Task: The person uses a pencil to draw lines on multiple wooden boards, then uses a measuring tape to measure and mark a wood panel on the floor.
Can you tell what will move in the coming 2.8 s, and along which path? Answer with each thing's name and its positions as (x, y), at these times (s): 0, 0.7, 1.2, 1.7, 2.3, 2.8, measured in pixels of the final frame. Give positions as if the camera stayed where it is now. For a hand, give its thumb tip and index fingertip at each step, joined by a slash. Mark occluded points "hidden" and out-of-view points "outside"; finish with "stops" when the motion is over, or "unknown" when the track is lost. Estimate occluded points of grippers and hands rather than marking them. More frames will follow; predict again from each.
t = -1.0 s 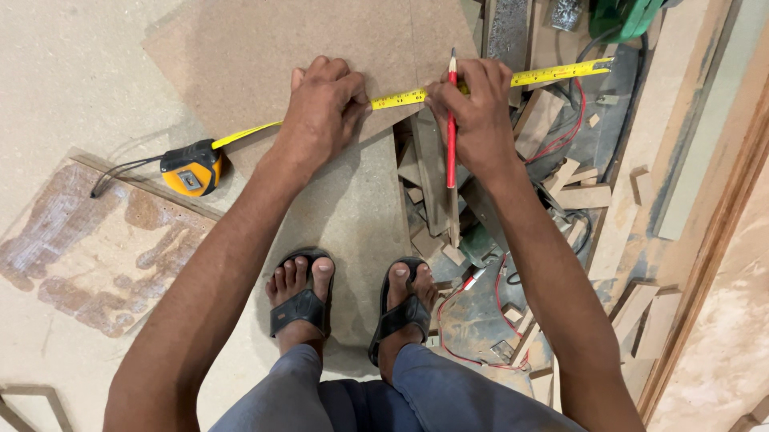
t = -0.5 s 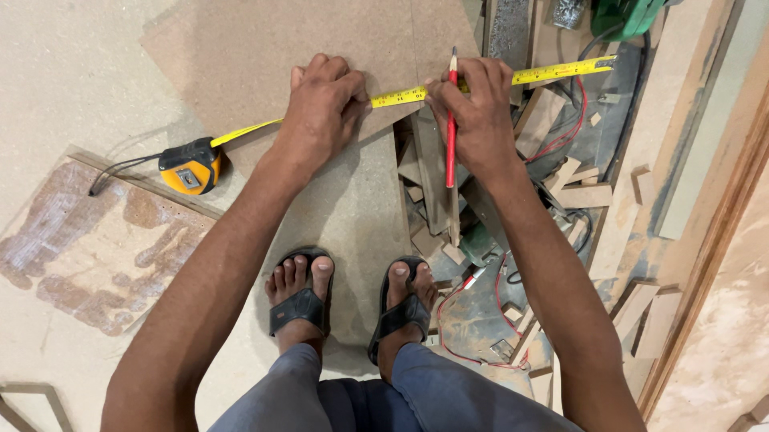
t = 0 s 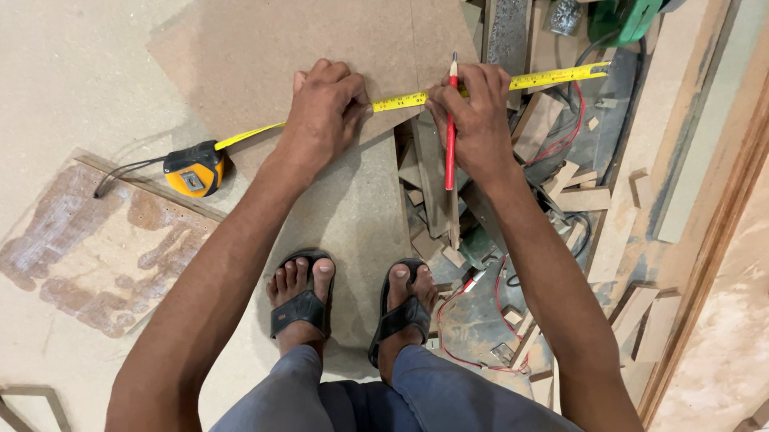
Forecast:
right hand: (426, 104)/(432, 96) (432, 111)/(428, 90) (416, 111)/(417, 106) (413, 115)/(408, 107) stops

